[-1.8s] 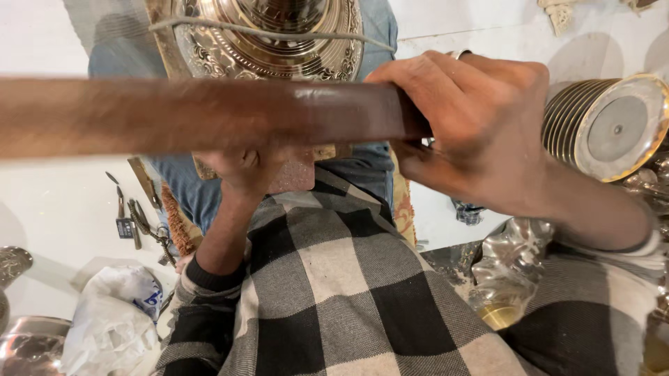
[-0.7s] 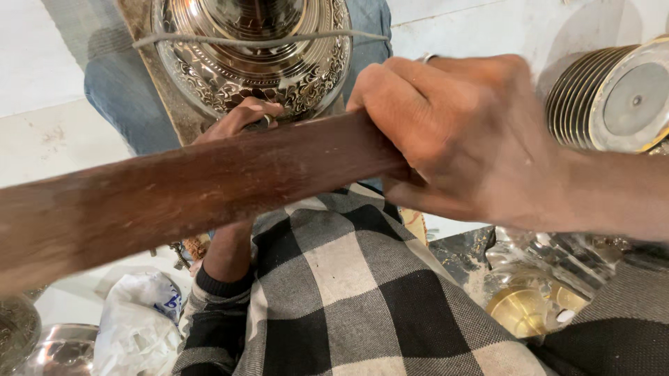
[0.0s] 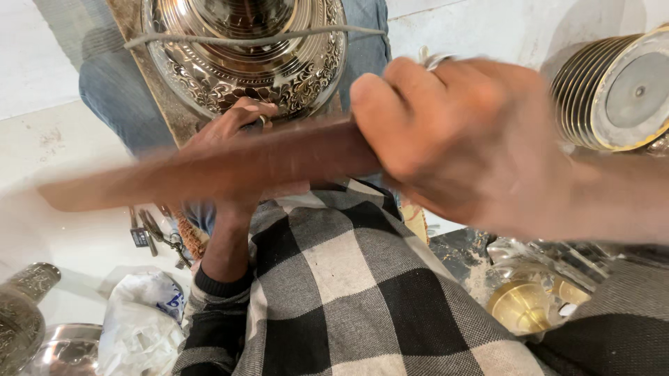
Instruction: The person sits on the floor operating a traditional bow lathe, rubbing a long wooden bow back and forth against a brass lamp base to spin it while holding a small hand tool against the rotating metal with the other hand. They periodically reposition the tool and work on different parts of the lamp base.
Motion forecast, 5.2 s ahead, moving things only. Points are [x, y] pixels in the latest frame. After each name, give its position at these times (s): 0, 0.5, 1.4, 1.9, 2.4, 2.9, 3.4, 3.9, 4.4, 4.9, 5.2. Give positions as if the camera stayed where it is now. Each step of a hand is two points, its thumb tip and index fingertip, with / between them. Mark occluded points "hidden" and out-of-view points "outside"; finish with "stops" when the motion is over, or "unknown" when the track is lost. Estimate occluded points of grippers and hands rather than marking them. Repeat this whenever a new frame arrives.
long wooden mallet stick: [240, 162] [227, 148] [192, 138] [171, 176] [156, 179] [210, 135] [186, 144] [159, 183] [212, 147] [204, 143] [300, 55]
small dark metal chisel: [251, 126] hidden hidden hidden [225, 118] hidden hidden hidden hidden hidden [175, 84]
left hand: [266, 135]/[257, 108] [218, 147]/[247, 131] [225, 145]/[195, 114] [236, 150]/[221, 122] [271, 151]/[226, 105] [280, 153]/[221, 104] [253, 124]/[227, 108] [260, 137]/[241, 125] [221, 172]/[231, 125] [244, 125]/[232, 119] [202, 93]/[193, 74]
right hand: [377, 124]/[405, 120] [378, 118]/[407, 109] [397, 147]/[371, 106] [360, 123]/[348, 92] [359, 126]/[360, 97] [352, 102]/[370, 86] [348, 102]/[371, 89] [353, 120]/[358, 87] [319, 101]/[369, 81] [355, 123]/[385, 112] [311, 167]/[317, 133]

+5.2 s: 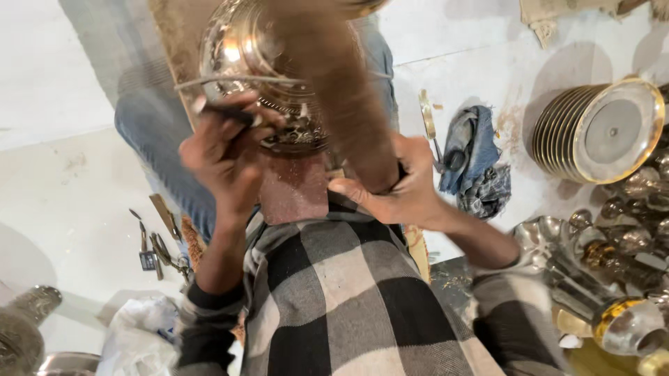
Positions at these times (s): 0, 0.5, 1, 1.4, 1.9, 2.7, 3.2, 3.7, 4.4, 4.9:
long wooden mallet stick: [337, 94] [295, 99] [207, 112] [258, 115] [204, 100] [228, 98] [273, 97] [298, 93] [308, 83] [284, 85]
small dark metal chisel: [230, 112] [258, 131] hidden hidden hidden hidden hidden hidden hidden hidden
left hand: [249, 120]/[247, 104] [248, 122]/[260, 116] [281, 135]/[271, 128] [267, 113]/[274, 115] [269, 123]/[280, 118] [276, 121]/[285, 118] [288, 121]/[288, 112] [289, 112]/[300, 107] [280, 103]/[303, 93] [279, 104]/[298, 92]
right hand: [339, 182]/[346, 154] [385, 181]/[385, 142] [384, 168]/[360, 120] [395, 132]/[380, 109] [395, 135]/[386, 108] [403, 141]/[398, 114] [411, 131]/[409, 109] [416, 143]/[410, 118] [419, 134]/[429, 106] [410, 136]/[411, 100]

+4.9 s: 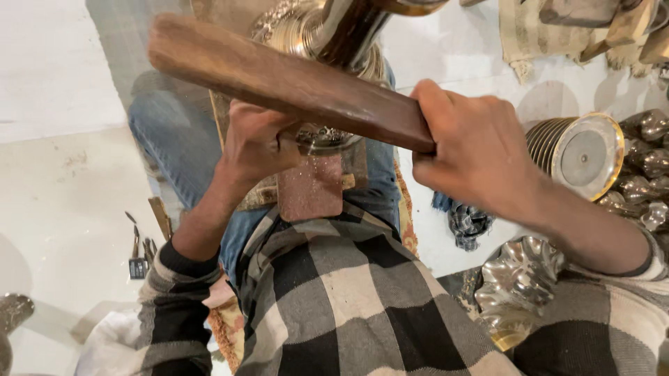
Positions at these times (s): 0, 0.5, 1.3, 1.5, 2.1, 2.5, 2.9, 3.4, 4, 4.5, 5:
long wooden mallet stick: [308, 92] [396, 73] [414, 84] [443, 111] [515, 153] [475, 147] [482, 155] [440, 155] [437, 158] [481, 179] [439, 149]
small dark metal chisel: hidden [286, 90] [285, 79] [325, 100] [348, 129] [350, 129] [353, 134] [348, 138] [350, 142] [358, 148] [359, 135]
left hand: [295, 112]/[318, 101] [291, 104]/[291, 81] [293, 107]/[296, 77] [295, 102]/[329, 88] [329, 141]/[355, 115] [319, 115]/[355, 113] [329, 138]/[354, 122] [318, 113]/[355, 118] [326, 124]/[359, 125] [313, 112]/[365, 125] [330, 135]/[359, 117]
right hand: [424, 146]/[428, 112] [383, 154]/[396, 140] [378, 144]/[391, 135] [381, 170]/[387, 171] [434, 156]/[448, 159] [453, 150]/[458, 147] [454, 154]/[473, 140] [449, 158]/[456, 152] [439, 156]/[448, 151] [441, 158]/[447, 156] [441, 154]/[455, 154]

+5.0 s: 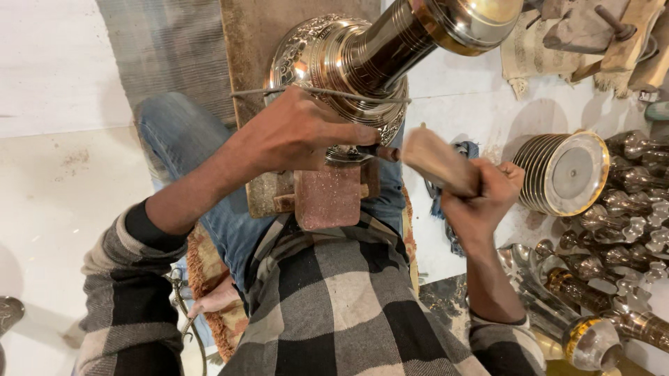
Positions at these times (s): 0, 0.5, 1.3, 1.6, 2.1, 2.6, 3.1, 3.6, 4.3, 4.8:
long wooden mallet stick: [447, 167] [470, 183] [507, 210] [456, 197] [462, 196] [463, 215] [439, 194] [471, 233] [436, 197] [432, 195]
small dark metal chisel: [378, 153] [377, 153] [382, 160] [383, 161] [382, 164] [380, 171] [380, 177] [381, 180] [386, 164] [381, 172]
left hand: [350, 150]/[381, 136] [334, 128]/[386, 140] [335, 127]/[391, 142] [333, 127]/[389, 142] [335, 129]/[392, 146] [343, 137]/[383, 149] [351, 150]/[373, 157] [349, 145]/[390, 165] [339, 129]/[392, 145] [339, 137]/[388, 150]
right hand: [448, 171]/[463, 173] [443, 174]/[455, 175] [435, 189]/[446, 192] [439, 183]/[445, 180] [436, 188]/[446, 191] [431, 186]/[435, 188] [426, 177]/[433, 181] [422, 181]/[431, 185] [416, 191]/[426, 191] [424, 185]/[433, 191]

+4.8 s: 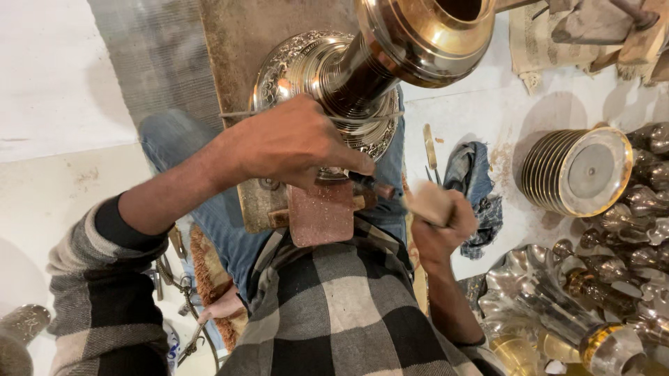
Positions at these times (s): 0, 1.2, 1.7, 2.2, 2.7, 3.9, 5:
long wooden mallet stick: [431, 205] [426, 138] [420, 144] [430, 135] [408, 141] [451, 170] [430, 148]
small dark metal chisel: [373, 186] [336, 144] [332, 144] [328, 145] hidden [345, 152] [345, 143]
left hand: [329, 151]/[379, 164] [308, 139]/[330, 127] [298, 144]/[319, 126] [302, 142]/[325, 131] [304, 145]/[330, 132] [340, 168]/[342, 139] [321, 138]/[349, 126]
right hand: [423, 194]/[432, 201] [416, 166]/[426, 161] [455, 162]/[461, 144] [456, 165]/[460, 146] [451, 170]/[454, 151] [449, 184]/[458, 168] [447, 163]/[464, 168]

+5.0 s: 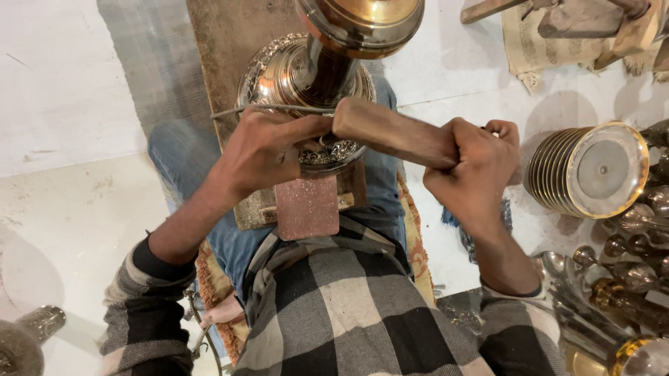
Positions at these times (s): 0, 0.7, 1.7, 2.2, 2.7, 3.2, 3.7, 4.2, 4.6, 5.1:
long wooden mallet stick: [410, 139] [428, 149] [465, 155] [455, 162] [416, 160] [459, 176] [421, 174] [442, 192] [405, 185] [462, 197]
small dark metal chisel: [327, 139] [295, 125] [352, 146] [354, 146] [355, 148] [355, 150] [356, 155] [356, 158] [359, 162] [361, 155]
left hand: [306, 135]/[329, 122] [292, 117]/[307, 114] [334, 165]/[359, 135] [334, 165]/[362, 137] [326, 164]/[366, 138] [330, 172]/[367, 144] [336, 167]/[369, 146] [332, 154]/[362, 145] [336, 159]/[363, 148] [333, 167]/[368, 143]
right hand: [428, 154]/[443, 156] [418, 159]/[424, 159] [410, 175]/[418, 174] [418, 173]/[419, 164] [422, 179]/[422, 178] [416, 179]/[426, 177] [412, 185]/[420, 184] [408, 188]/[416, 189] [404, 187]/[409, 190] [409, 181]/[421, 184]

